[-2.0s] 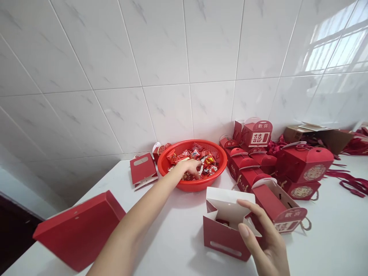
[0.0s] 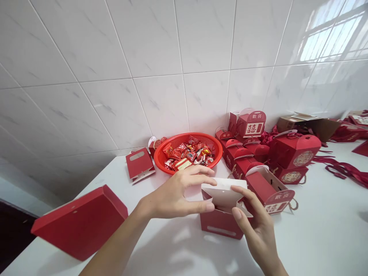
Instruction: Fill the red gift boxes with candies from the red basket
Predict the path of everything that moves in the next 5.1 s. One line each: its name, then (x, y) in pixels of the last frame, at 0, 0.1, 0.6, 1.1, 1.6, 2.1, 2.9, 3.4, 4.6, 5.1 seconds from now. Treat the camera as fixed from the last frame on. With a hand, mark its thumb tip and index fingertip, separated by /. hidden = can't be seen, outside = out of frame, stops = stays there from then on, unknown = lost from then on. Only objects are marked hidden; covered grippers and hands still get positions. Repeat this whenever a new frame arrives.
red gift box with handle slot: (223, 212) (222, 212) (222, 213) (222, 212) (222, 212) (220, 217) outside (320, 196) (308, 188) (308, 188)
red gift box with handle slot: (79, 223) (79, 223) (79, 223) (79, 223) (79, 223) (79, 223) (156, 224) (162, 225) (213, 218) (210, 213)
left hand: (214, 207)/(219, 187) (213, 209)/(217, 178) (209, 194)/(211, 197) (213, 197)/(211, 199) (214, 201)/(214, 193) (81, 195)/(69, 181) (152, 211)/(157, 207) (151, 196)/(157, 190) (193, 162)/(196, 166) (186, 176)/(195, 174)
right hand: (233, 205)/(232, 189) (234, 204)/(232, 188) (234, 198)/(232, 185) (234, 198)/(230, 187) (234, 205)/(230, 201) (236, 217)/(231, 213) outside (352, 186)/(355, 193) (227, 206)/(220, 202) unknown

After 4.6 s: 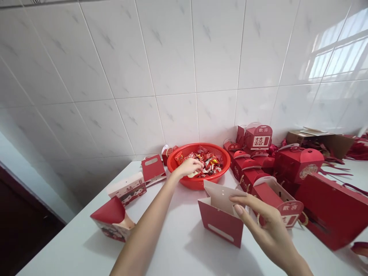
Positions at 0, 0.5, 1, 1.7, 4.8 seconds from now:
handful of red wrapped candies: hidden hidden (201, 165) (198, 158) (190, 167)
left hand: (203, 168)/(206, 173) (196, 182)/(203, 181) (202, 173)/(205, 165) (200, 162)/(202, 155) (194, 171)/(194, 172)

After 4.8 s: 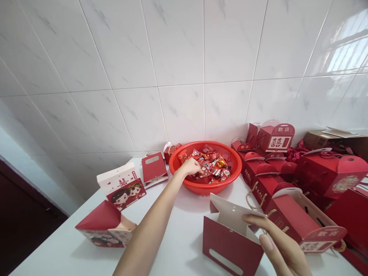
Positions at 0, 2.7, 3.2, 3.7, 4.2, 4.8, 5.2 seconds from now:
red gift box with handle slot: (232, 239) hidden hidden (234, 239) (235, 237) (232, 241) (225, 258)
handful of red wrapped candies: (195, 169) (213, 178) (208, 163) (208, 162) (213, 162) (213, 169) (229, 166)
left hand: (200, 173)/(200, 174) (214, 187)/(218, 188) (217, 165)/(219, 167) (216, 164)/(220, 158) (225, 153)/(227, 155) (220, 176)/(224, 174) (238, 171)/(244, 170)

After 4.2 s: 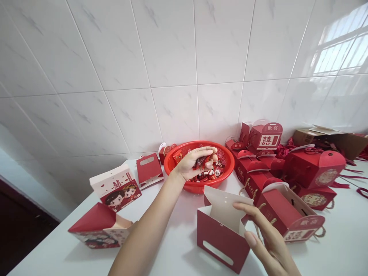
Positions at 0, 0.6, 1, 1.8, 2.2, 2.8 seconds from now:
red gift box with handle slot: (224, 230) (223, 234) (214, 249) (217, 253) hidden hidden
handful of red wrapped candies: (204, 161) (206, 168) (220, 164) (225, 183) (212, 173) (198, 163)
flat red candy packet with gold lettering: hidden hidden (232, 208) (240, 234) (245, 249) hidden
left hand: (215, 152)/(217, 153) (213, 174)/(217, 172) (229, 169)/(235, 168) (231, 189)/(240, 189) (230, 231)/(229, 238) (207, 147)/(211, 154)
right hand: (243, 229)/(235, 206) (246, 230)/(235, 210) (240, 259)/(222, 250) outside/(224, 250) unknown

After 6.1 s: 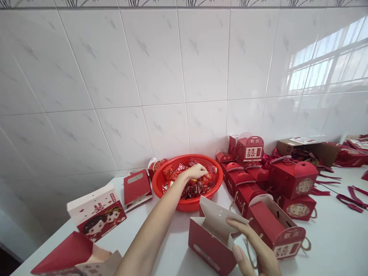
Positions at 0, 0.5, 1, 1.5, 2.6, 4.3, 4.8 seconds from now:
red gift box with handle slot: hidden (215, 240) (215, 242) (215, 241) (209, 248) hidden hidden
handful of red wrapped candies: (198, 174) (186, 177) (188, 195) hidden (208, 254) hidden hidden
left hand: (211, 173)/(208, 177) (198, 176)/(199, 172) (192, 200)/(199, 200) unknown

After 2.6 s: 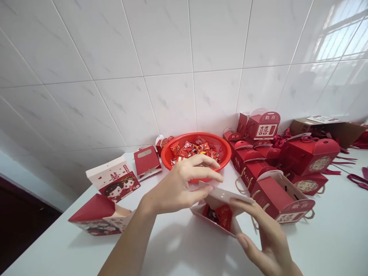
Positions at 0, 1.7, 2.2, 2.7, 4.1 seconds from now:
red gift box with handle slot: (220, 211) hidden hidden (218, 214) (227, 209)
left hand: (214, 187)/(224, 185) (202, 156)/(207, 155) (201, 160)/(202, 156) (201, 154)/(202, 152) (219, 196)/(225, 176)

